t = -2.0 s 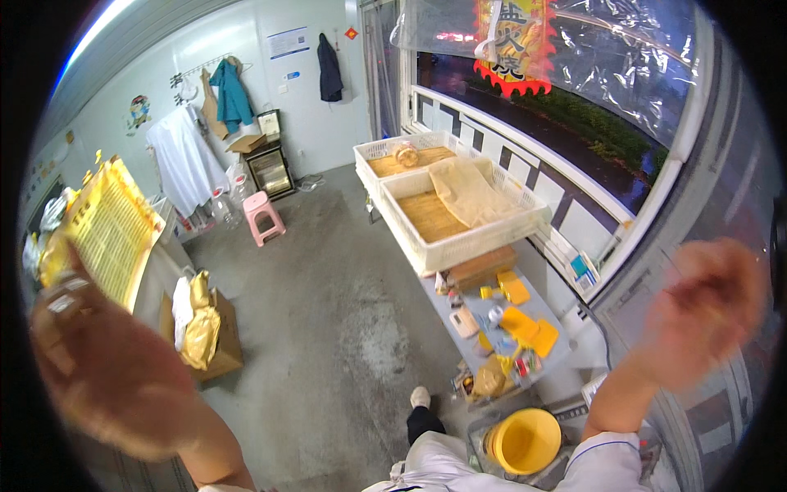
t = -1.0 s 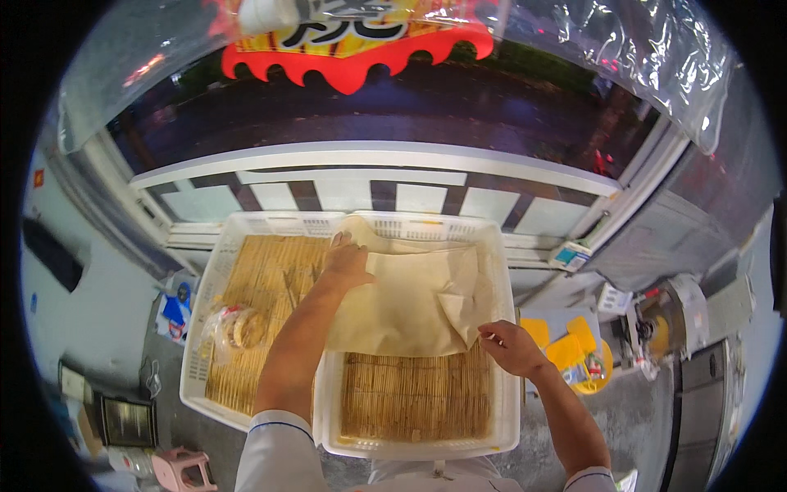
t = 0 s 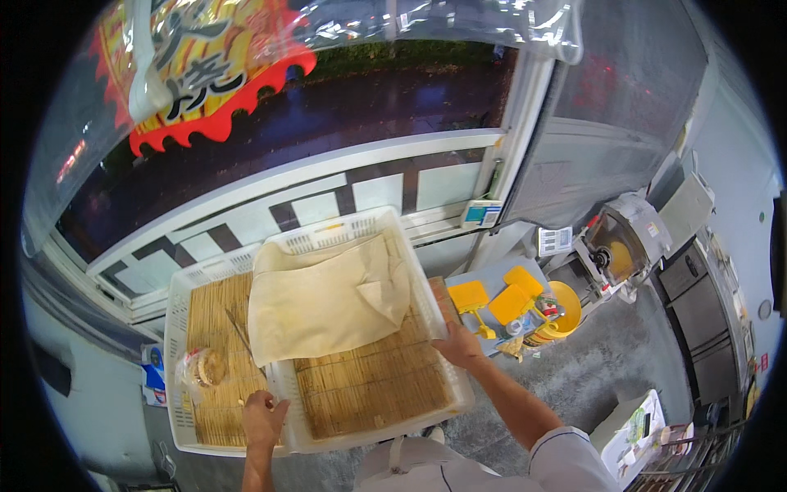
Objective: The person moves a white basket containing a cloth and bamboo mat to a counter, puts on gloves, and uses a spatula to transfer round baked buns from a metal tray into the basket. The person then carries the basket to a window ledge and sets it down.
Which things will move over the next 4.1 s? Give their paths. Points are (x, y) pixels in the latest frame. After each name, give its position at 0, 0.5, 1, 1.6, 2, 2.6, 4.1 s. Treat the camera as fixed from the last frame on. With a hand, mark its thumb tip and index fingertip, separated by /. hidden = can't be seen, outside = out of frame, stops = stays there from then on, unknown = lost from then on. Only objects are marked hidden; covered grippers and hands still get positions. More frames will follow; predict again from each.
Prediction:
white plastic basket with bamboo mat: (359, 330) (358, 337) (447, 356) (669, 333) (717, 316) (743, 320) (756, 356)
left hand: (285, 403)/(270, 401) (280, 385)/(266, 383) (331, 387)/(327, 382) (590, 327)/(585, 322) (667, 302)/(665, 302) (708, 310)/(707, 310) (736, 371)/(735, 368)
right hand: (434, 341)/(446, 335) (438, 326)/(443, 311) (526, 360)/(531, 353) (677, 357)/(676, 355) (710, 349)/(710, 352) (737, 352)/(735, 359) (712, 452)/(710, 454)

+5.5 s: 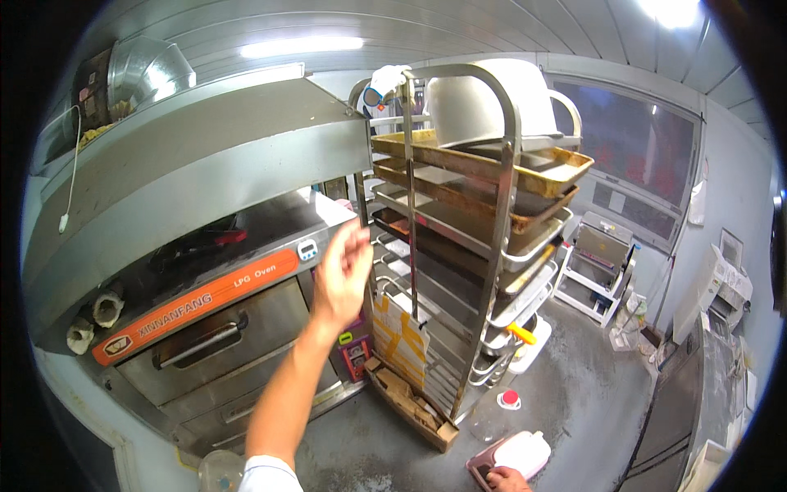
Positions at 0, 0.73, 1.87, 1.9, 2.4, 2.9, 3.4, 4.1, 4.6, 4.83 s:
left hand: (365, 254)/(357, 228) (361, 52)/(354, 43) (426, 418)/(436, 422) (434, 419)/(445, 421) (516, 413)/(521, 413) (570, 431)/(577, 425) (567, 424)/(580, 412) (529, 401)/(539, 391) (532, 397)/(541, 394) (534, 392)/(541, 389)
right hand: (492, 476)/(491, 473) (485, 433)/(488, 430) (434, 415)/(436, 416) (438, 418)/(440, 419) (500, 446)/(500, 444) (524, 454)/(525, 453) (522, 446)/(522, 445) (488, 424)/(488, 425) stops

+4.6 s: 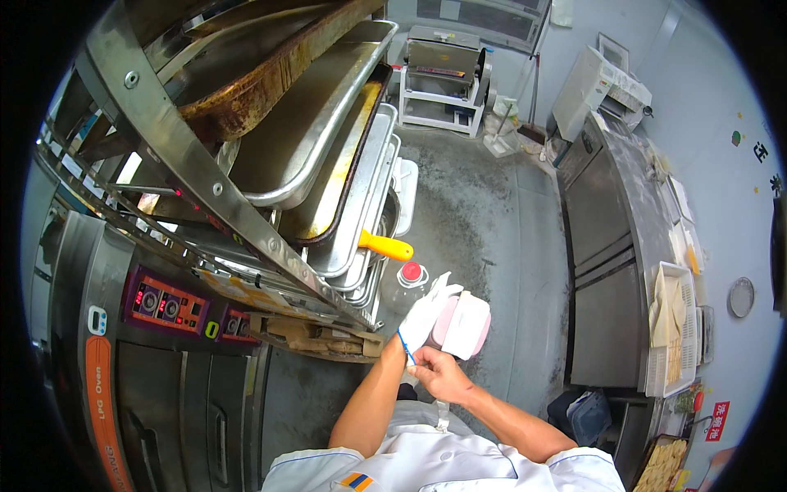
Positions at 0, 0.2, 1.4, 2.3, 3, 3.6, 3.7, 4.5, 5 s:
spatula with orange handle: (382, 246) (382, 246) (604, 438) outside outside outside outside (706, 380) (705, 394)
stack of round baked buns: hidden hidden outside outside (660, 480) (657, 478) (661, 476) (704, 361) (689, 369)
left hand: (445, 299)/(453, 287) (445, 294)/(451, 282) (498, 368)/(494, 369) outside/(643, 491) (641, 483)/(652, 477) (647, 473)/(653, 463) (651, 473)/(657, 462) (683, 367)/(685, 351) (673, 371)/(683, 354)
right hand: (410, 369)/(411, 367) (410, 368)/(412, 366) (588, 456)/(582, 447) outside outside outside outside (695, 395)/(698, 391) (696, 412)/(697, 411)

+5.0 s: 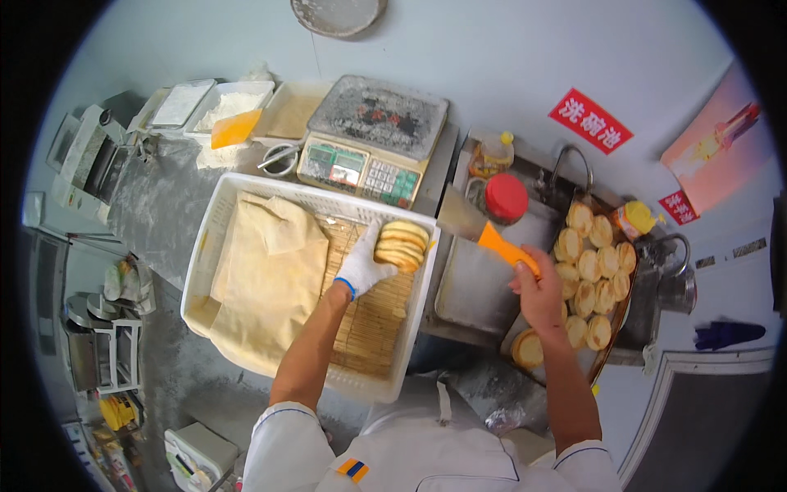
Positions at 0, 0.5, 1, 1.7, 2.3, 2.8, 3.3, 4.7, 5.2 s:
spatula with orange handle: (489, 236) (545, 308) (573, 392) (590, 358) (583, 363) (567, 361) (396, 339) (433, 338) (486, 336)
stack of round baked buns: (598, 332) (598, 332) (598, 332) (606, 327) (597, 325) (573, 322) (380, 304) (393, 282) (394, 285)
left hand: (394, 266)/(377, 218) (372, 276)/(345, 235) (536, 359)/(553, 326) (599, 345)/(612, 323) (601, 339)/(610, 316) (576, 347)/(587, 308) (392, 306)/(380, 279) (380, 283)/(368, 266) (383, 306)/(361, 273)
right hand: (519, 263)/(521, 247) (570, 336)/(562, 328) (586, 410)/(582, 406) (594, 381)/(589, 375) (585, 382)/(580, 378) (581, 381)/(574, 372) (436, 343)/(423, 353) (478, 354)/(467, 356) (526, 358)/(514, 355)

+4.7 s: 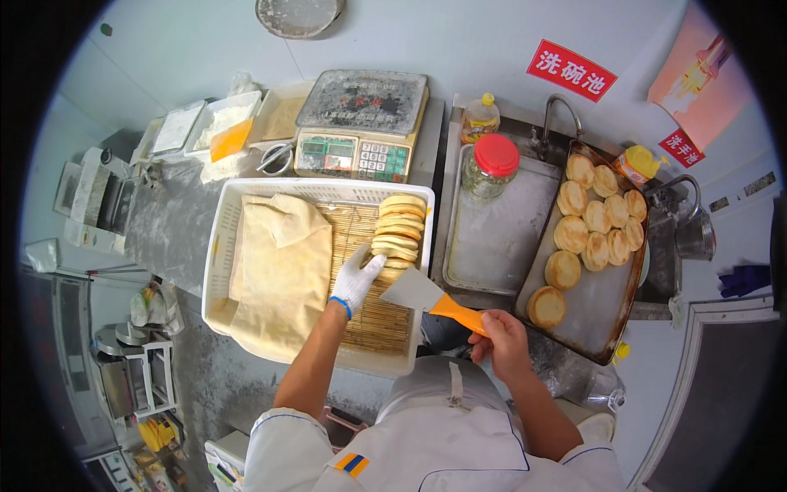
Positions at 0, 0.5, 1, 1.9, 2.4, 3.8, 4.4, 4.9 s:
spatula with orange handle: (440, 304) (495, 296) (596, 298) (643, 225) (671, 226) (613, 238) (633, 242) (613, 240)
stack of round baked buns: hidden hidden hidden (637, 231) (637, 231) (613, 218) (601, 228) (600, 227)
stack of round baked buns: hidden hidden hidden hidden hidden (618, 231) (628, 221) (623, 207)
left hand: (384, 258)/(373, 244) (391, 281)/(367, 252) (368, 294)/(345, 258) (406, 326)/(376, 297) (608, 299)/(613, 262) (586, 214)/(596, 203) (580, 233)/(588, 217) (585, 235)/(586, 214)
right hand: (487, 314)/(478, 318) (539, 315)/(526, 313) (620, 324)/(609, 322) (654, 240)/(655, 230) (678, 244)/(681, 235) (630, 246)/(622, 246) (644, 257)/(646, 247) (631, 238)/(625, 240)

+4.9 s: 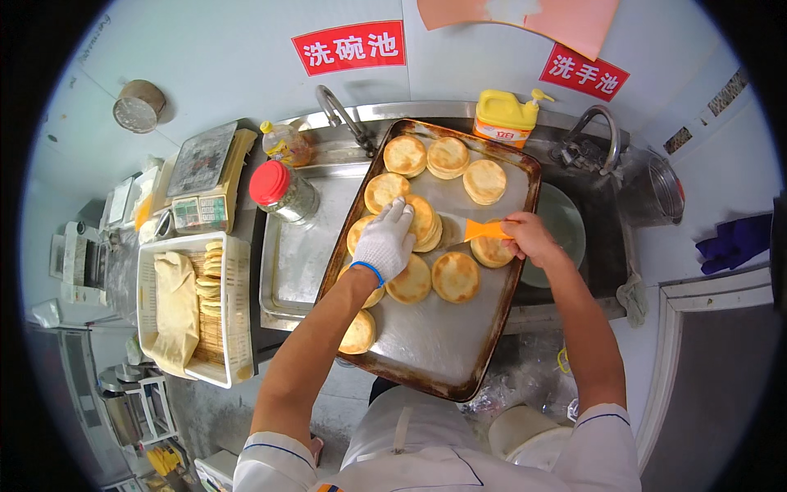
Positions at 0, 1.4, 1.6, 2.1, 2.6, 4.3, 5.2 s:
spatula with orange handle: (475, 230) (235, 356) (235, 357) (238, 368) (233, 366) (529, 181) (479, 196)
stack of round baked buns: (418, 223) (212, 324) (210, 322) (210, 322) (217, 323) stops
left hand: (408, 236)/(408, 209) (219, 327)/(225, 311) (200, 288)/(205, 280) (206, 298)/(213, 284) (221, 327)/(227, 310) (437, 174)/(446, 158) (426, 190)/(442, 172)
right hand: (503, 222)/(500, 226) (258, 358)/(255, 369) (258, 358)/(259, 368) (254, 376)/(260, 376) (246, 372)/(254, 373) (553, 203)/(554, 189) (508, 207)/(504, 205)

